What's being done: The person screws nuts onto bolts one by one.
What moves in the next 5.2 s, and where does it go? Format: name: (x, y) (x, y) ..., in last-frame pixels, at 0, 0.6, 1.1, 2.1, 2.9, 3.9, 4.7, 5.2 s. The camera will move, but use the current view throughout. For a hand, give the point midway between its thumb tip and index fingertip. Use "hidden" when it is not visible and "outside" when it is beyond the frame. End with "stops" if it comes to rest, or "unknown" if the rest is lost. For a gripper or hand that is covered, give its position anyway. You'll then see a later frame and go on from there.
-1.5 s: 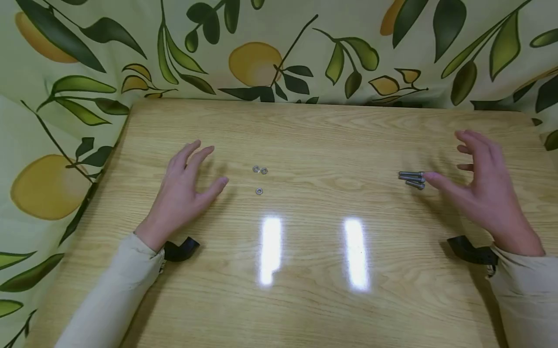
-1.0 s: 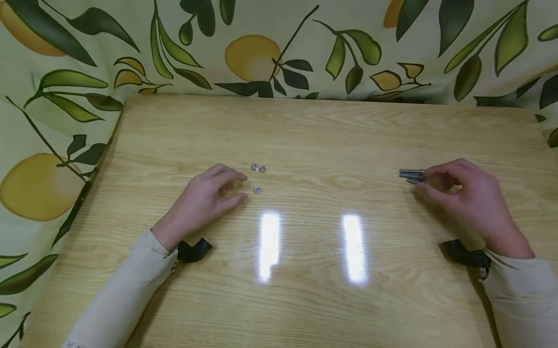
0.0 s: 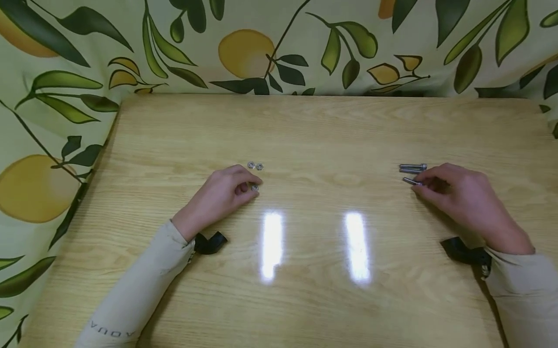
silver hex nut: (255, 187) (259, 185) (277, 183) (316, 180) (318, 183) (318, 187) stops
short silver bolt: (412, 182) (400, 184) (379, 180) (335, 178) (326, 182) (326, 187) stops
left hand: (261, 188) (264, 186) (280, 185) (318, 181) (321, 183) (323, 187) stops
right hand: (422, 188) (411, 185) (390, 181) (347, 179) (338, 185) (339, 188) stops

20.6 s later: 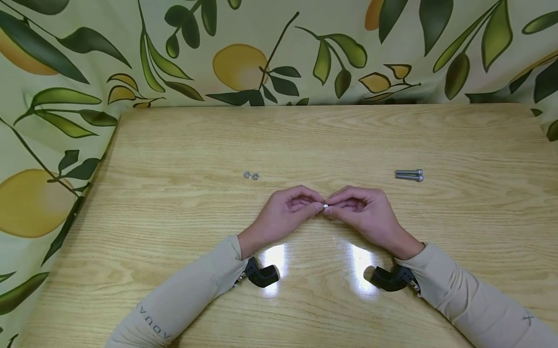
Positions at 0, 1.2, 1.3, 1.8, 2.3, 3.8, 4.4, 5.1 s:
silver hex nut: (323, 206) (322, 204) (322, 204) (321, 205) (325, 201) (321, 222) stops
short silver bolt: (325, 206) (325, 204) (325, 204) (324, 205) (321, 201) (318, 222) stops
left hand: (325, 206) (325, 204) (325, 204) (324, 207) (318, 204) (313, 225) stops
right hand: (331, 209) (331, 206) (331, 206) (329, 207) (334, 204) (328, 224) stops

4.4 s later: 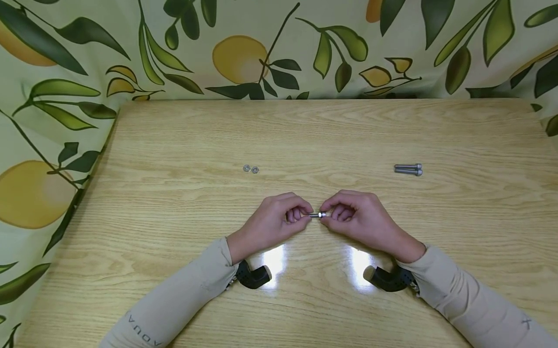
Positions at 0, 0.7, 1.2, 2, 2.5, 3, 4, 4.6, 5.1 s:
silver hex nut: (255, 170) (255, 170) (255, 170) (255, 170) (255, 168) (265, 167) (296, 179) (297, 179) (301, 180)
long silver bolt: (408, 171) (408, 171) (408, 171) (408, 171) (408, 171) (408, 171) (400, 177) (379, 166) (348, 170)
left hand: (313, 218) (313, 218) (302, 202) (264, 169) (263, 171) (270, 169) (297, 182) (299, 178) (303, 181)
right hand: (326, 218) (326, 217) (340, 196) (406, 139) (415, 157) (426, 168) (413, 181) (393, 167) (361, 171)

